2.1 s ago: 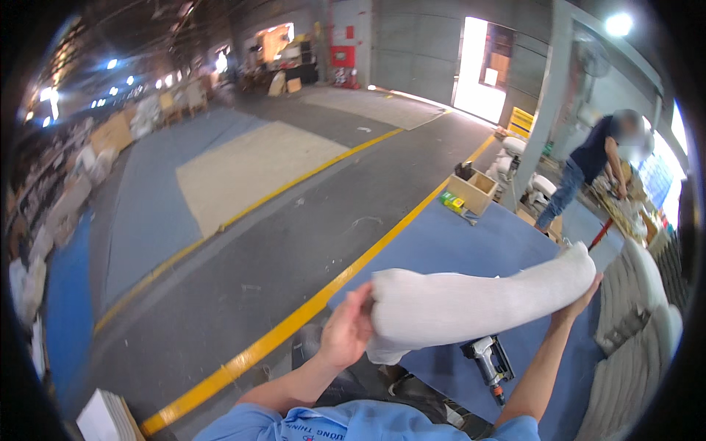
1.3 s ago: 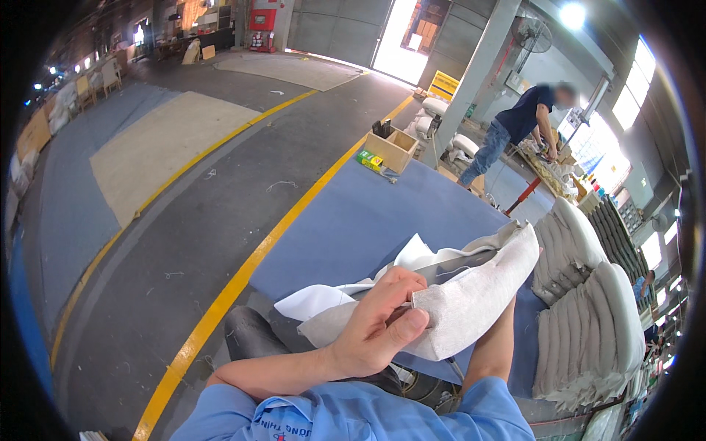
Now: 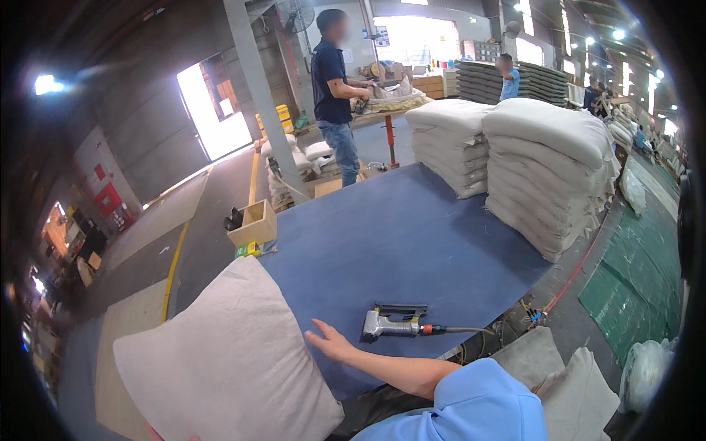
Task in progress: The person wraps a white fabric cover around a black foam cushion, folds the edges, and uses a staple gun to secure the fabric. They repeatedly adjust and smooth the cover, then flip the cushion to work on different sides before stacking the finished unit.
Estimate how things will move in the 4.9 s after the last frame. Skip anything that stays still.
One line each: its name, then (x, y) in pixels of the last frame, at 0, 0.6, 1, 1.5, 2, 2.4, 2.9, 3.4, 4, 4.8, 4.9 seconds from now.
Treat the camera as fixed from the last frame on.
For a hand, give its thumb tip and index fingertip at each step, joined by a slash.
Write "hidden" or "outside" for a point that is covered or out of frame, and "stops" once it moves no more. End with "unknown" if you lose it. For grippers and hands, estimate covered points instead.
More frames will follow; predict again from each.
white fabric-covered seat cushion: (226, 358) (188, 344) (237, 340) (260, 354) (281, 358) (301, 366) (276, 220) (397, 53) (461, 98) stops
left hand: (195, 437)/(153, 412) outside (237, 394)/(204, 393) (258, 419)/(227, 410) (205, 434)/(199, 419) outside (155, 351)/(143, 332) (262, 161)/(226, 152) (326, 382)/(285, 366) (318, 384)/(278, 364) (309, 389)/(270, 366)
right hand: (304, 331)/(312, 319) (267, 288)/(261, 290) (305, 345)/(305, 335) (336, 381)/(325, 398) (357, 375)/(342, 392) (354, 383)/(358, 385) (398, 278)/(378, 260) (462, 79)/(455, 78) (484, 106)/(503, 118) (493, 268)/(487, 269) (502, 305)/(496, 304)

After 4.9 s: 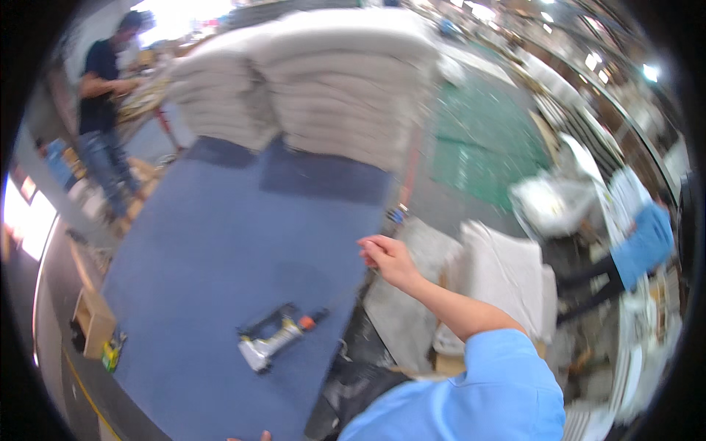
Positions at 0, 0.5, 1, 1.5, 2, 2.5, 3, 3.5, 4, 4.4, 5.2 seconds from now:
white fabric-covered seat cushion: (502, 276) (502, 276) (508, 276) (512, 270) (518, 265) (559, 248) (535, 281) outside outside hidden hidden
left hand: (269, 431)/(226, 439) (240, 427)/(225, 424) (238, 432)/(228, 433) (220, 423)/(211, 427) (214, 435)/(208, 434) (187, 389)/(167, 381) (304, 297)/(313, 275) outside/(249, 419) outside outside outside
right hand: (367, 242)/(358, 244) (404, 326)/(399, 326) (486, 317)/(477, 327) (503, 308)/(489, 305) (520, 286)/(511, 283) (577, 259)/(572, 255) (598, 311)/(593, 275) (415, 366)/(373, 314) (243, 421)/(240, 381) outside/(185, 418) (281, 335)/(272, 329)

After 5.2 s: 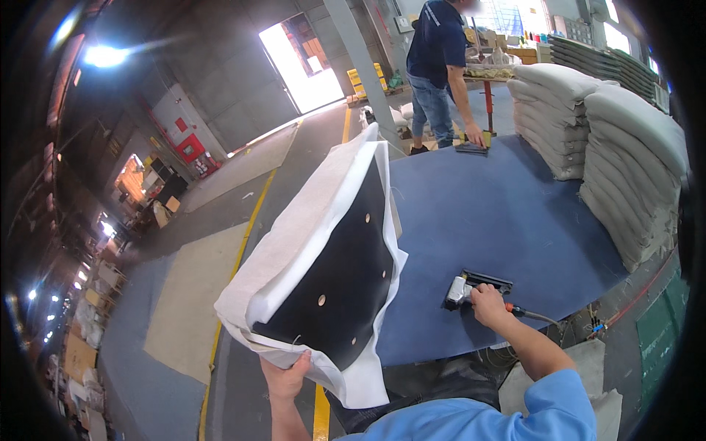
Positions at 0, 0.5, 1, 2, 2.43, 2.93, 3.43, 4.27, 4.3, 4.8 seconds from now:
white fabric-covered seat cushion: (325, 270) (318, 282) (363, 283) (336, 279) (339, 290) (314, 273) (391, 296) (392, 305) stops
silver pneumatic staple gun: (474, 292) (506, 278) (511, 282) stops
left hand: (306, 353)/(283, 331) (303, 378)/(273, 359) (308, 383)/(286, 370) (280, 333)/(268, 325) (283, 335)/(269, 327) (223, 311)/(224, 301) (311, 279)/(307, 278) (310, 373)/(320, 370) (305, 372)/(316, 367) (296, 379)/(305, 374)
right hand: (473, 308)/(473, 298) (507, 285)/(512, 278) (438, 186)/(424, 170) (440, 198)/(433, 196) (434, 218)/(436, 190) (463, 156)/(465, 161) (447, 215)/(447, 222) (505, 338)/(511, 334) stops

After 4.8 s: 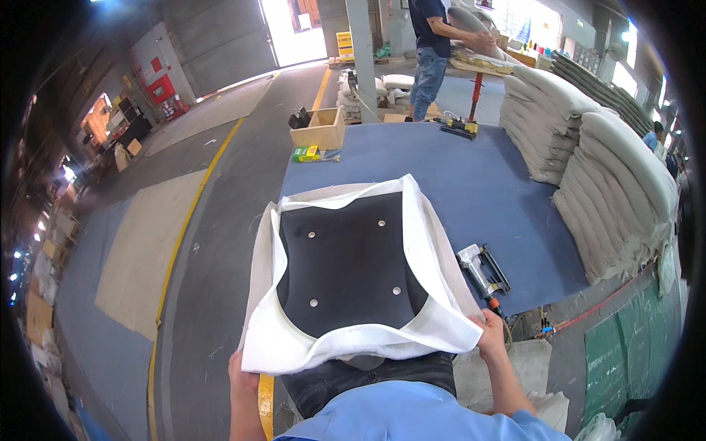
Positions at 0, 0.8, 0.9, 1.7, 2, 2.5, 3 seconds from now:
white fabric-covered seat cushion: (353, 273) (362, 284) (361, 289) (357, 283) stops
left hand: (246, 342)/(255, 336) (294, 317)/(292, 304) (375, 313)/(375, 297) (392, 200)/(389, 190) (399, 204)/(398, 202) (398, 197)/(396, 199) (399, 195)/(397, 200)
right hand: (469, 319)/(469, 321) (471, 341)/(478, 342) (468, 339)/(476, 339) (406, 214)/(421, 202) (414, 209)/(417, 204) (423, 205)/(417, 204) (400, 220)/(396, 204)

